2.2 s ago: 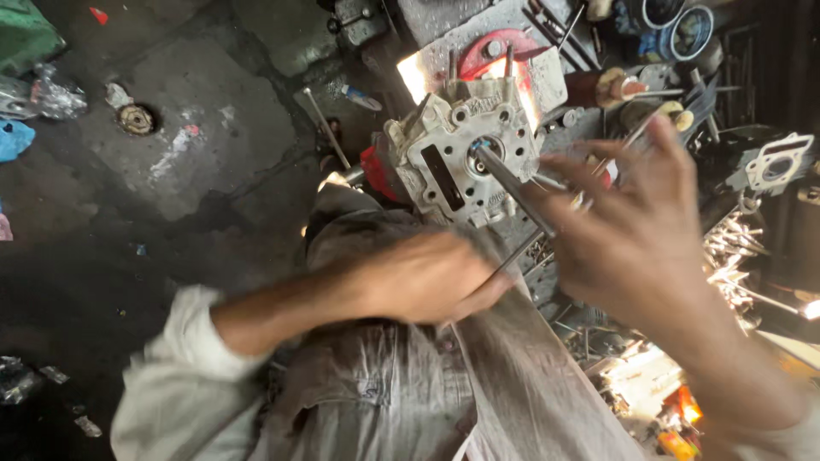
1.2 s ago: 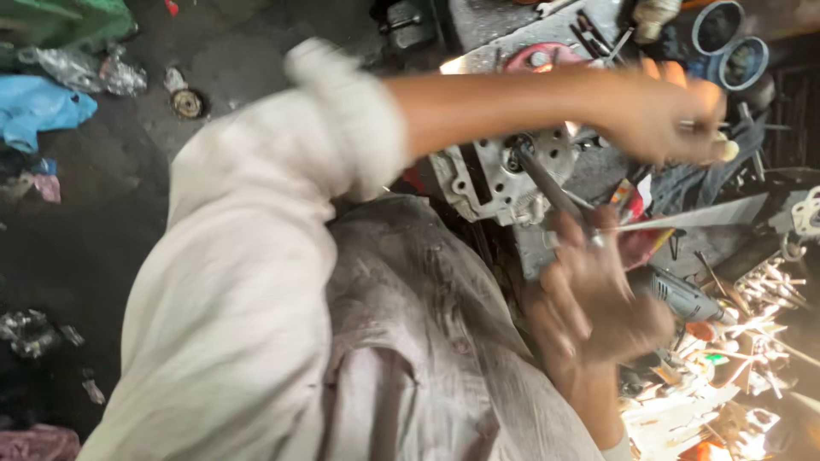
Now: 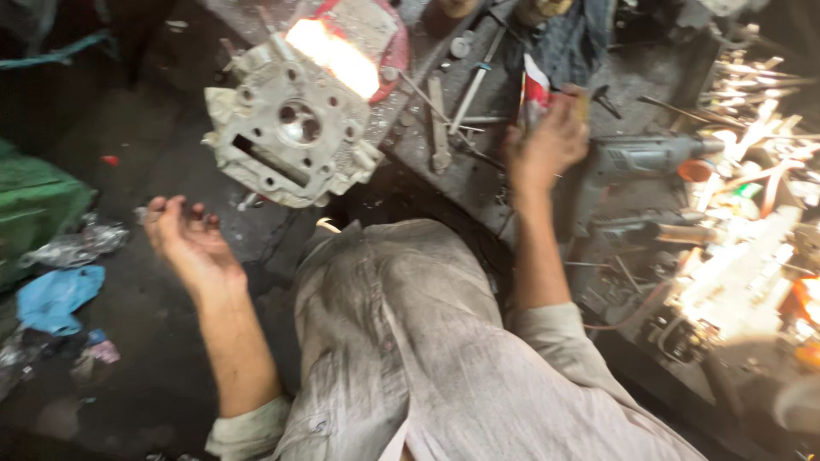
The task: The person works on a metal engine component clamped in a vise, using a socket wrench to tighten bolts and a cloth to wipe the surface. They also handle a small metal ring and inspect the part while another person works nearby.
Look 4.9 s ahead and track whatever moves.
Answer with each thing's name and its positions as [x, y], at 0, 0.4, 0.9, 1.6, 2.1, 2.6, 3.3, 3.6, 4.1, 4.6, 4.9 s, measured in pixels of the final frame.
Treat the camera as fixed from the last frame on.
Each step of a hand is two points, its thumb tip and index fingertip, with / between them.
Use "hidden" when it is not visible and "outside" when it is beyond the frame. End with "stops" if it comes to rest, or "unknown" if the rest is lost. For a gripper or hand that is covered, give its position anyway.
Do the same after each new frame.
red, white and yellow cloth: [543, 97] [634, 163] [324, 86] [295, 109] [511, 128] [515, 164] stops
left hand: [171, 206]/[160, 200] [180, 199]/[170, 194] [200, 196]/[196, 192] [199, 226]/[197, 223] [281, 244]/[290, 248] [256, 220]/[263, 210] [280, 243]/[295, 234] [330, 255]/[323, 221] [333, 208]/[331, 207] [236, 216]/[255, 219] [216, 172]/[217, 162]
right hand: [508, 129]/[563, 97] [666, 141]/[655, 135] [382, 127]/[356, 91] [353, 148]/[317, 104] [504, 155]/[511, 135] [415, 21]/outside [427, 33]/[429, 19] [456, 239]/[453, 236] [339, 228]/[339, 207] [328, 97]/[365, 103] [323, 113]/[347, 124]

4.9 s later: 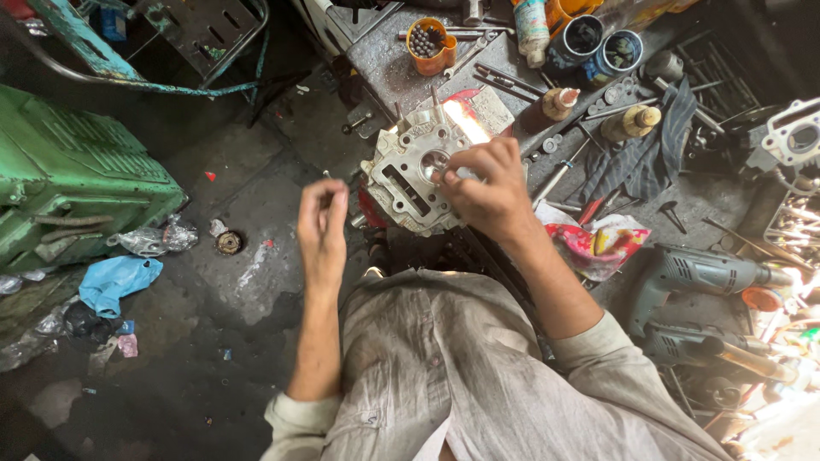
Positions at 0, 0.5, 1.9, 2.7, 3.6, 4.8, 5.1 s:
left hand: [344, 196]/[344, 189] [398, 142]/[399, 120] [395, 142]/[375, 109] [394, 141]/[379, 111] [391, 136]/[389, 105] [381, 122]/[395, 114] [376, 126]/[390, 119]
right hand: [444, 170]/[462, 182] [447, 195]/[452, 161] [441, 215]/[437, 174] [457, 198]/[457, 162] [519, 188]/[529, 140] [505, 24]/[506, 21] [546, 27]/[549, 29]

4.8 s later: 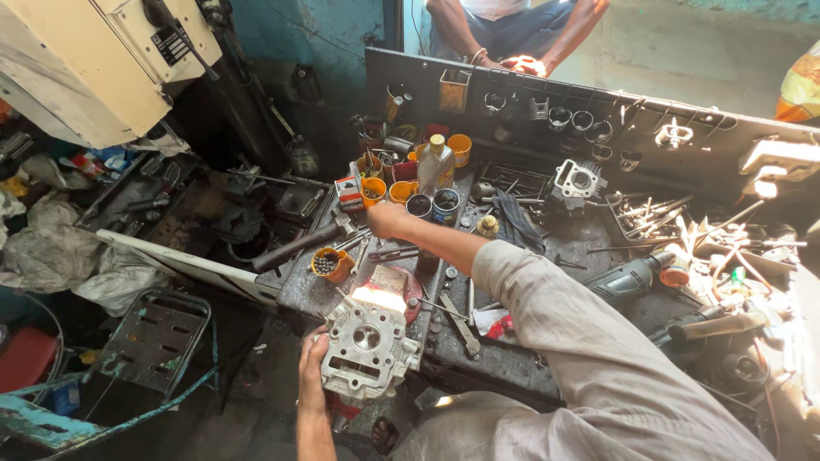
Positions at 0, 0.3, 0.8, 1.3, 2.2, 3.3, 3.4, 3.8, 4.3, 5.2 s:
steel T-handle wrench: [470, 300] [470, 300] [470, 300] [470, 300] [469, 299] [467, 441] [447, 453] [448, 439] outside [589, 425]
red, white and yellow cloth: [495, 321] [495, 321] [543, 308] [560, 286] [543, 344] [483, 439] [476, 447] [474, 442] [569, 385] [569, 329]
thin steel pilot rod: [472, 267] [472, 267] [472, 267] [472, 267] [474, 264] hidden hidden hidden outside hidden
left hand: [320, 337]/[330, 324] [319, 342]/[329, 330] [301, 350]/[311, 336] [423, 401]/[412, 396] [479, 306]/[459, 295] [470, 407]/[472, 412] [440, 412]/[451, 414] [440, 422]/[455, 431] [461, 458]/outside [572, 390]/[561, 414]
right hand: [371, 229]/[371, 227] [394, 218]/[397, 218] [484, 325]/[479, 292] [547, 277]/[547, 276] [527, 349]/[520, 348] [480, 460]/[483, 452] [476, 460]/[478, 453] [479, 455]/[485, 438] [594, 385]/[604, 367] [642, 433]/outside

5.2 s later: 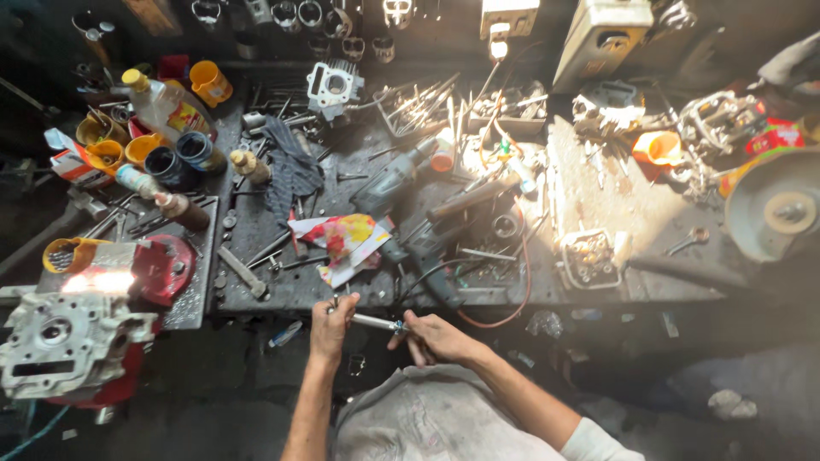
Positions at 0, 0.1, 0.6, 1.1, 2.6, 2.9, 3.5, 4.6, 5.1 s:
steel T-handle wrench: [372, 321] [382, 317] [396, 329] [413, 299] [354, 250] [357, 256] [358, 245] [360, 254] [364, 236]
thin steel pilot rod: hidden hidden hidden [455, 309] [394, 253] [387, 256] hidden hidden hidden
left hand: [353, 296]/[343, 321] [361, 291]/[352, 316] [372, 307]/[368, 328] [395, 275]/[390, 296] [335, 239]/[330, 259] [342, 234]/[347, 250] [348, 221]/[349, 240] [362, 218]/[364, 224] [370, 212]/[369, 214]
right hand: [408, 313]/[395, 350] [408, 325]/[406, 339] [425, 318]/[412, 353] [443, 317]/[441, 300] [381, 268]/[391, 251] [387, 278]/[401, 273] [400, 125]/[411, 117] [403, 94]/[407, 97] [451, 177]/[447, 173]

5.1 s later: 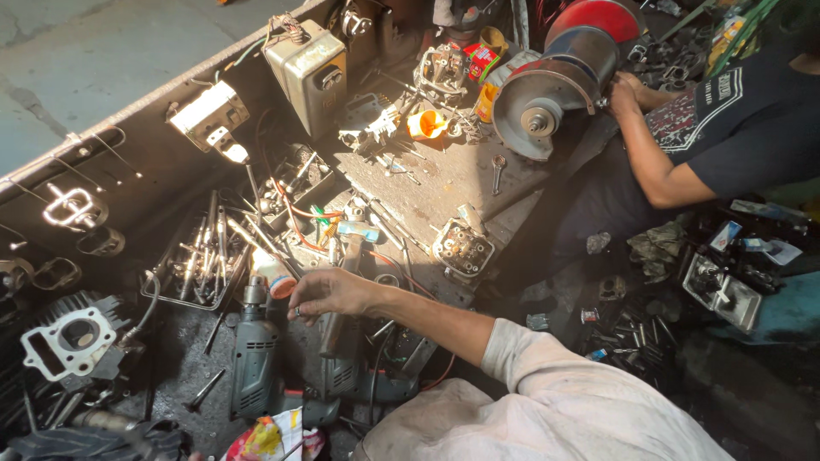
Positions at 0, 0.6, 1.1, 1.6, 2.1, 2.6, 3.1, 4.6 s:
steel T-handle wrench: [278, 439] [268, 429] [278, 434] [298, 429] [304, 414] [303, 421] [297, 424] outside
thin steel pilot rod: [305, 306] [288, 357] [295, 404] [331, 367] [333, 373] [336, 383] [335, 382] hidden
left hand: [252, 402]/[251, 401] [277, 417]/[267, 414] [287, 426]/[291, 424] [304, 428]/[307, 424] [261, 417]/[293, 415] [247, 426]/[292, 417] [240, 428]/[286, 416] outside
right hand: [300, 310]/[291, 306] [300, 340]/[282, 335] [301, 410]/[287, 408] [306, 336]/[340, 376] [318, 353]/[349, 380] [321, 366]/[355, 398] [326, 365]/[349, 398] [350, 400]/[384, 415]

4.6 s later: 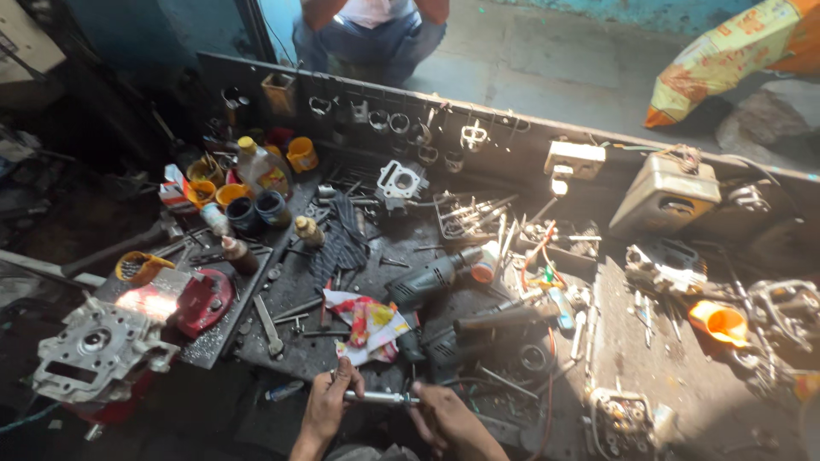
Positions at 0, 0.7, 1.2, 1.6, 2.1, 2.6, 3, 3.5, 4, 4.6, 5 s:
steel T-handle wrench: [378, 397] [380, 430] outside outside outside outside outside [161, 405] [159, 329] [197, 333] [158, 357]
thin steel pilot rod: hidden hidden hidden outside hidden hidden hidden [160, 349] [160, 340] [159, 329] [125, 350]
left hand: [343, 360]/[357, 396] [346, 395]/[363, 425] outside outside outside outside [167, 450]/outside [156, 443]/[175, 395] [102, 425]/[84, 403] [44, 381]/[37, 358] [109, 359]/[124, 332]
right hand: [422, 382]/[423, 421] [423, 411]/[415, 448] outside outside outside outside outside [222, 435]/[209, 388] [192, 301]/[154, 289] [191, 350]/[186, 320] [156, 369]/[144, 342]

